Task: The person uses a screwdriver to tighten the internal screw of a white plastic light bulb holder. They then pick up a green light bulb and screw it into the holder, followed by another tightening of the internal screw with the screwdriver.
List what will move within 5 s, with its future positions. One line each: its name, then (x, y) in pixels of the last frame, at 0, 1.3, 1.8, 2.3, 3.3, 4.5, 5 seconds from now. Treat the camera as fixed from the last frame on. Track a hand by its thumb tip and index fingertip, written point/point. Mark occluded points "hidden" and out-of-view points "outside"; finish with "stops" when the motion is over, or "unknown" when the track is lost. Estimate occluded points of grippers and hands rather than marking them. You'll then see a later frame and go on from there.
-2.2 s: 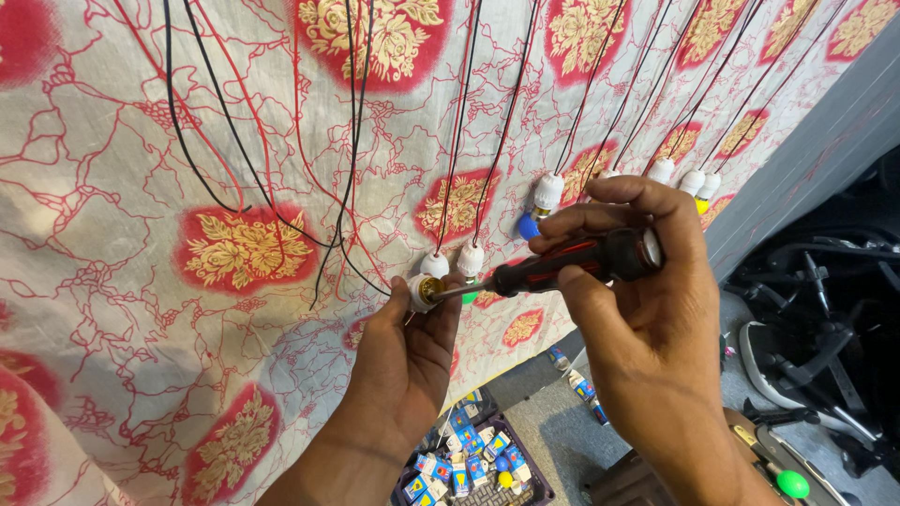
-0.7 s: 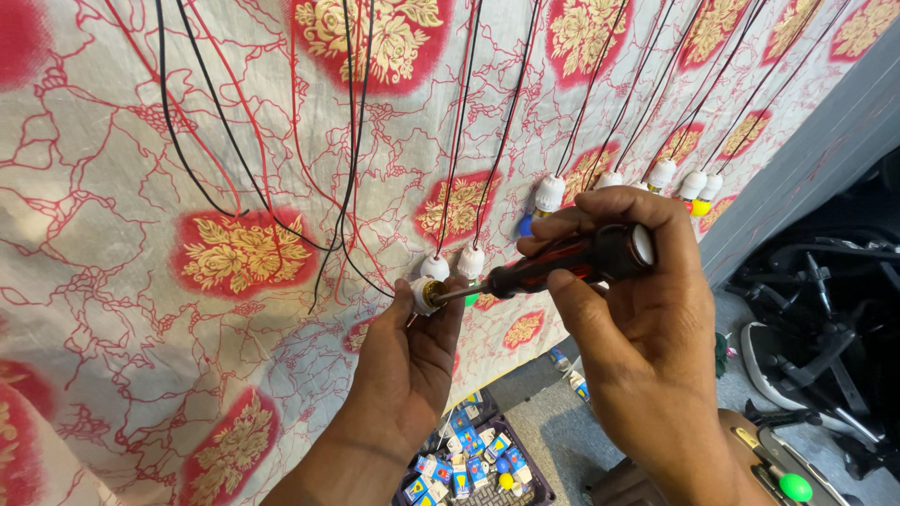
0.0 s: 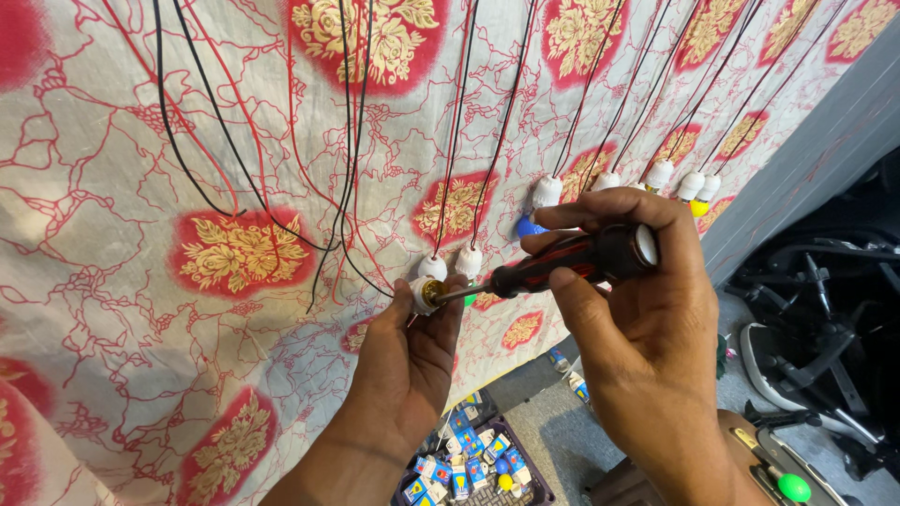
right hand: (560, 272)/(592, 205) (557, 273)/(590, 200) (564, 276)/(593, 202) (567, 267)/(596, 201) (572, 266)/(607, 195) (541, 285)/(589, 194) (555, 277)/(610, 188)

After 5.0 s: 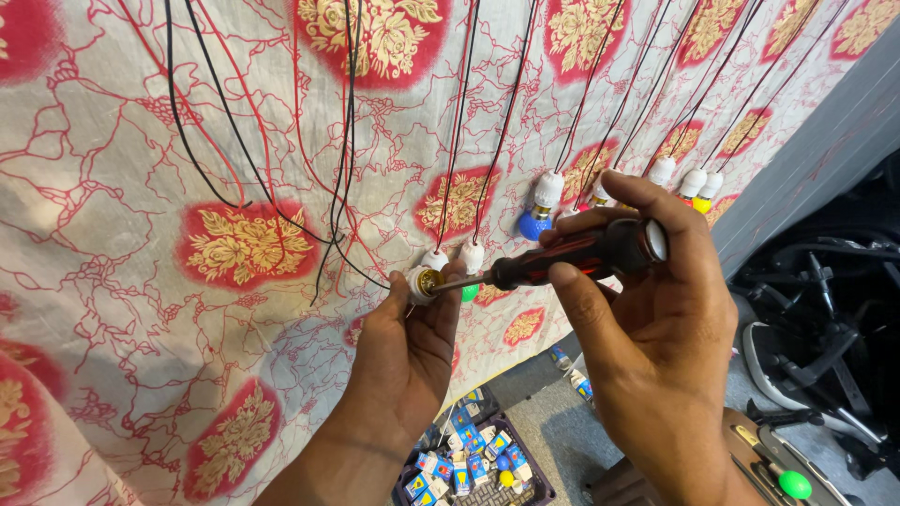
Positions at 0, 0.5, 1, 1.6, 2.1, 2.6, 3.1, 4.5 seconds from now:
black and red screwdriver: (546, 263) (545, 266) (549, 266) (545, 270) (544, 264) (544, 271) (549, 283) (542, 287)
white plastic bulb holder: (423, 284) (422, 283) (421, 286) (417, 280) (417, 281) (413, 276) (412, 270) (406, 264)
left hand: (394, 275)/(433, 266) (395, 274)/(433, 266) (397, 278)/(434, 268) (393, 277)/(429, 266) (393, 275)/(430, 263) (389, 270)/(424, 260) (387, 262)/(412, 245) (381, 256)/(407, 242)
right hand: (555, 270)/(610, 181) (560, 269)/(616, 184) (557, 283)/(610, 192) (570, 267)/(612, 194) (570, 272)/(615, 187) (559, 281)/(607, 220) (568, 291)/(619, 245) (555, 289)/(599, 272)

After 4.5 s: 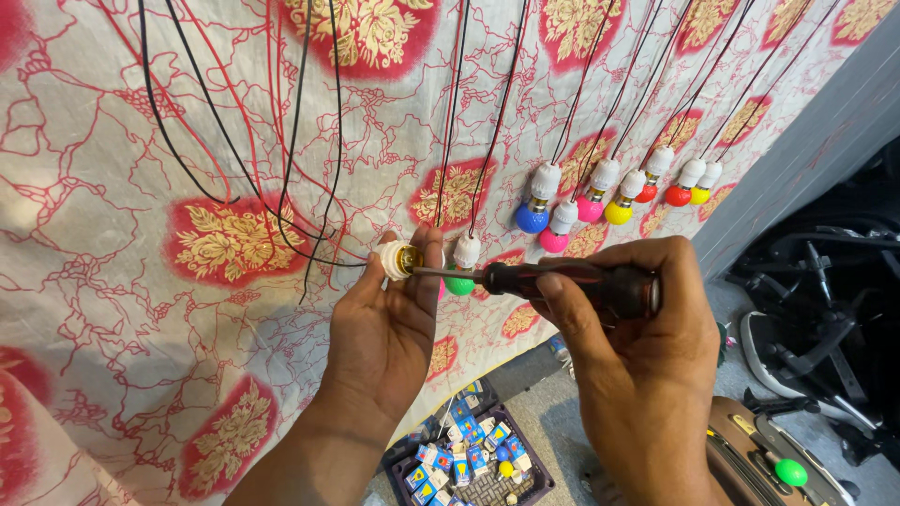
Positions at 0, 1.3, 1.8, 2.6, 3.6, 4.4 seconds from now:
black and red screwdriver: (534, 281) (539, 282) (537, 283) (515, 296) (524, 301) (528, 285)
left hand: (372, 253)/(398, 238) (375, 265)/(408, 255) (378, 263)/(412, 246) (380, 263)/(409, 250) (384, 260)/(414, 251) (384, 265)/(423, 251)
right hand: (548, 283)/(591, 265) (559, 287)/(600, 268) (561, 288)/(599, 260) (525, 316)/(559, 279) (554, 291)/(581, 314) (565, 276)/(586, 297)

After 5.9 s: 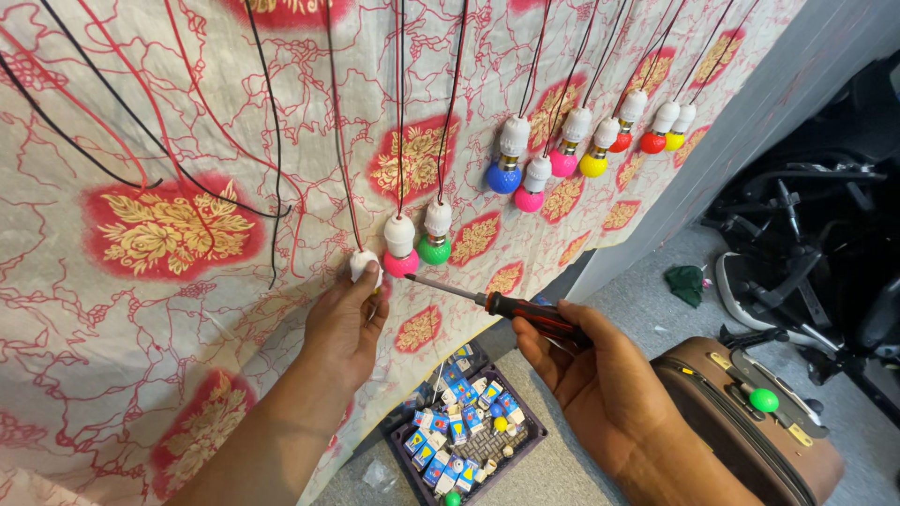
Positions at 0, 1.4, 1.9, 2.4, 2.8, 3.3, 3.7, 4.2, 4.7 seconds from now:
black and red screwdriver: (506, 306) (707, 374) (745, 371) (751, 369) (723, 382) (749, 373) (734, 359) (661, 316) (580, 323)
green light bulb: (762, 399) (762, 399) (762, 399) (745, 381) (734, 369) (715, 372) (686, 362) (605, 312) (526, 308)
left hand: (372, 271)/(365, 264) (655, 326)/(655, 328) (703, 347)/(700, 346) (692, 345)/(680, 345) (698, 327)/(660, 347) (702, 362)/(674, 354) (659, 348)/(651, 349) (576, 307)/(574, 305) (490, 297)/(490, 298)
right hand: (572, 307)/(551, 318) (694, 370)/(690, 388) (732, 367)/(728, 376) (737, 369)/(737, 367) (720, 392)/(715, 361) (722, 372)/(705, 364) (703, 358)/(679, 352) (639, 294)/(624, 311) (539, 314)/(526, 311)

